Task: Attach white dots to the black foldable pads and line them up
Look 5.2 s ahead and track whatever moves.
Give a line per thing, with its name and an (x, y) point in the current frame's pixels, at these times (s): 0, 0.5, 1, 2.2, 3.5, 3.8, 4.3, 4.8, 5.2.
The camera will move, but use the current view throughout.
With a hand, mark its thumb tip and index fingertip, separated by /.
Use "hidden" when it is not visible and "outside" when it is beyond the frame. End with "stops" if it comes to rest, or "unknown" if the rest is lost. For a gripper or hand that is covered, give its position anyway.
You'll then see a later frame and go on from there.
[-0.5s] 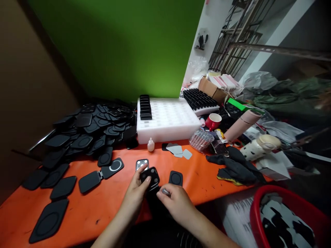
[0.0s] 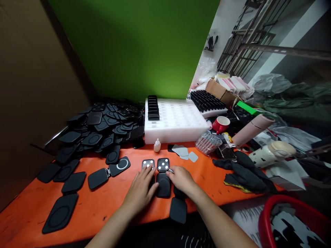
black foldable pad with white dots: (163, 179) (161, 176) (162, 174) (152, 187) (156, 178) stops
black foldable pad with white dots: (179, 202) (179, 202) (179, 202) (179, 202) (179, 202) (179, 202) (180, 195) (160, 191) (162, 190)
small metal tool: (171, 171) (190, 170) (164, 159) (167, 168) (169, 158) (173, 158) (188, 177) (170, 228) (169, 186)
left hand: (157, 182)/(156, 167) (175, 217)/(178, 191) (167, 187)/(165, 169) (157, 184)/(157, 171) (164, 193)/(166, 175) (169, 200)/(168, 178) (176, 214)/(181, 188) (161, 183)/(169, 182) (165, 199)/(164, 180)
right hand: (167, 171)/(169, 175) (186, 169)/(186, 173) (163, 157)/(164, 160) (167, 168)/(163, 173) (165, 159)/(168, 164) (170, 159)/(173, 163) (182, 177)/(186, 184) (167, 237)/(160, 218) (171, 188)/(168, 189)

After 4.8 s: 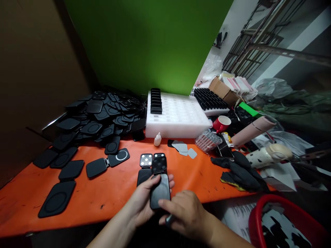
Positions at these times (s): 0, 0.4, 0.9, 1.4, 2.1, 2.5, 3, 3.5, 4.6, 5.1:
black foldable pad with white dots: (160, 183) (161, 183) (165, 187) (160, 191) (156, 196) (158, 198) (156, 196) (154, 193) (152, 198) (157, 209)
small metal tool: (169, 219) (169, 179) (171, 186) (164, 190) (163, 185) (168, 190) (163, 192) (159, 192) (162, 194) (169, 209)
left hand: (161, 175)/(169, 176) (164, 191)/(163, 174) (162, 201)/(165, 179) (160, 197)/(159, 177) (159, 207)/(157, 182) (155, 210)/(161, 186) (160, 204)/(158, 181) (159, 202)/(159, 185) (151, 203)/(156, 188) (154, 217)/(162, 203)
right hand: (166, 227)/(159, 209) (171, 181)/(167, 182) (164, 192)/(170, 194) (161, 193)/(164, 197) (164, 185)/(160, 192) (162, 191)/(163, 197) (161, 195)/(160, 200) (160, 196)/(156, 200) (164, 187)/(161, 198) (165, 194)/(165, 206)

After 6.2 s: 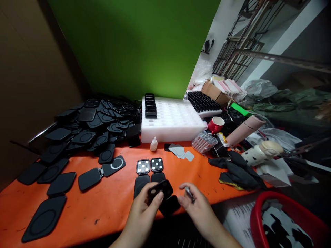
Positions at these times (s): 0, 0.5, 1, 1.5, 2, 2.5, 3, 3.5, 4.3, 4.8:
black foldable pad with white dots: (165, 198) (174, 179) (170, 179) (174, 182) stops
small metal tool: (189, 194) (183, 175) (190, 169) (193, 159) (192, 157) (195, 154) (195, 151) (200, 157) (194, 164) (194, 163)
bunch of thin gray and black sheets: (179, 152) (179, 152) (179, 152) (179, 152) (184, 152) (184, 152) (185, 150) (177, 142) (183, 149) (184, 150)
left hand: (162, 194)/(163, 189) (165, 189)/(164, 168) (169, 193)/(169, 171) (188, 178)/(185, 163) (181, 150)/(176, 145) (180, 148)/(177, 145) (184, 146)/(183, 147) (180, 142)/(178, 139) (178, 148)/(174, 145) (176, 148)/(173, 145)
right hand: (180, 199)/(180, 199) (179, 174)/(185, 180) (186, 167)/(186, 163) (191, 159)/(193, 154) (189, 158)/(191, 153) (189, 155)/(191, 156) (189, 150)/(192, 153) (198, 156)/(197, 156) (192, 163)/(191, 160) (193, 163)/(191, 161)

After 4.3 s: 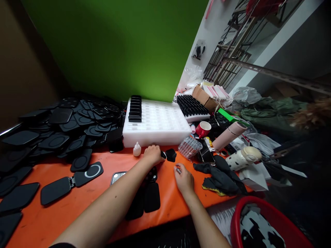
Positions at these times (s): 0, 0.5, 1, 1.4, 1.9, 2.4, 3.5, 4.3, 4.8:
small metal tool: (178, 170) (178, 170) (179, 170) (178, 169) (179, 170) (180, 170) (174, 158) (181, 159) (188, 165)
bunch of thin gray and black sheets: (169, 155) (170, 155) (170, 155) (170, 155) (175, 157) (172, 156) (168, 155) (173, 155) (174, 154)
left hand: (163, 154)/(159, 150) (161, 153)/(158, 151) (160, 147)/(158, 145) (165, 145)/(163, 142) (176, 160)/(177, 153) (169, 154)/(166, 149) (160, 155)/(155, 151) (172, 154)/(171, 152) (172, 148)/(170, 146)
right hand: (177, 169)/(176, 166) (177, 169)/(176, 167) (177, 169)/(176, 166) (177, 169)/(176, 166) (177, 168)/(176, 166) (178, 167)/(177, 165) (175, 159)/(174, 158) (181, 158)/(178, 153) (186, 164)/(185, 162)

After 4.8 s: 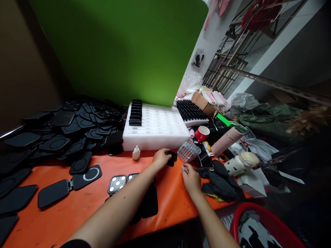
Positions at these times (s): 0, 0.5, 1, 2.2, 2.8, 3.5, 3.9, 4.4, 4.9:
black foldable pad with white ring: (70, 185) (70, 185) (74, 188) (133, 205) (133, 204) (131, 206) (130, 207) (127, 213) (131, 209)
small metal tool: (186, 169) (184, 178) (184, 178) (142, 194) (139, 199) (133, 210) (131, 211) (135, 209) (139, 207)
left hand: (170, 152)/(169, 150) (113, 181)/(121, 172) (76, 200)/(71, 189) (133, 218)/(136, 194) (127, 221)/(135, 192) (127, 221)/(131, 192) (128, 222)/(130, 194) (131, 228)/(127, 199) (122, 236)/(131, 203)
right hand: (184, 168)/(183, 166) (182, 178)/(181, 174) (182, 179)/(181, 175) (144, 196)/(140, 201) (133, 206)/(133, 205) (127, 212)/(129, 213) (126, 214)/(128, 216) (135, 201)/(129, 213) (131, 210)/(132, 217)

